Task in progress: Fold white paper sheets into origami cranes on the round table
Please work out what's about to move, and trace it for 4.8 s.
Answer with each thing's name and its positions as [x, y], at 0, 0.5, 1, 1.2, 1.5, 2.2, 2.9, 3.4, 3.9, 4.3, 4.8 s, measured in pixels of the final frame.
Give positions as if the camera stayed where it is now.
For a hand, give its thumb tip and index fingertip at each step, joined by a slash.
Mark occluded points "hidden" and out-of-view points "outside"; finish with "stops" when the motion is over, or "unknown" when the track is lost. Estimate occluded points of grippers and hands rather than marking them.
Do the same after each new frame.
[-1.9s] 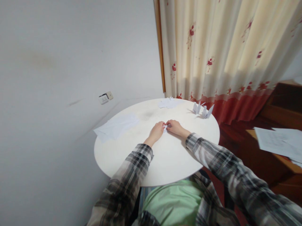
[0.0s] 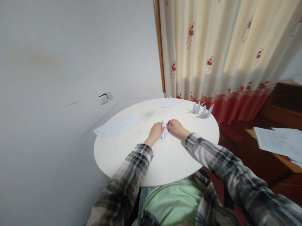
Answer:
left hand: [164, 127]/[164, 125] [161, 127]/[163, 120] [160, 128]/[163, 120] [160, 128]/[163, 120] [160, 128]/[164, 121] [162, 127]/[160, 120] [164, 125]/[164, 122] [162, 124]/[164, 118] [162, 123]/[165, 120] [162, 122]/[164, 120] [163, 124]/[160, 117]
right hand: [168, 126]/[168, 126] [167, 127]/[167, 126] [168, 127]/[166, 124] [168, 127]/[166, 123] [168, 128]/[166, 125] [169, 127]/[166, 125] [166, 125]/[167, 124] [165, 125]/[164, 125] [163, 127]/[162, 126] [163, 126]/[163, 125] [167, 122]/[167, 118]

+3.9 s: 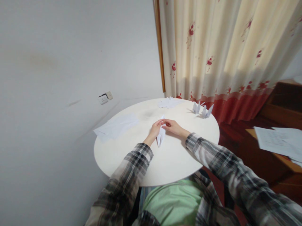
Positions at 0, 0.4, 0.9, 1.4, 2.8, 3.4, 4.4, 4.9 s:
partly folded white paper crane: [161, 132] [163, 130] [165, 125] [164, 124] [163, 124] [163, 125] [164, 125] [164, 119]
right hand: [163, 127]/[162, 126] [163, 126]/[163, 125] [167, 122]/[167, 118] [166, 123]/[165, 121] [167, 124]/[164, 124] [166, 125]/[164, 125] [166, 122]/[168, 125] [166, 119]/[167, 121]

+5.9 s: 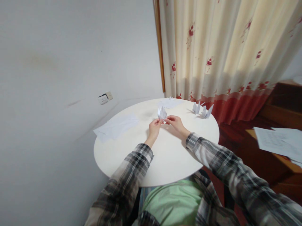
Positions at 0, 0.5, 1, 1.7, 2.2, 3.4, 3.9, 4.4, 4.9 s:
partly folded white paper crane: [162, 114] [162, 115] [162, 115] [164, 116] [163, 116] [161, 121] stops

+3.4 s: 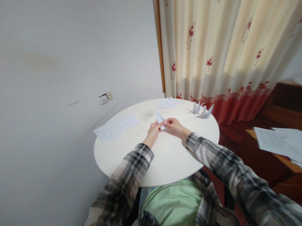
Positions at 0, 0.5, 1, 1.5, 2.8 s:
right hand: [163, 125]/[166, 125] [166, 122]/[167, 121] [165, 122]/[167, 119] stops

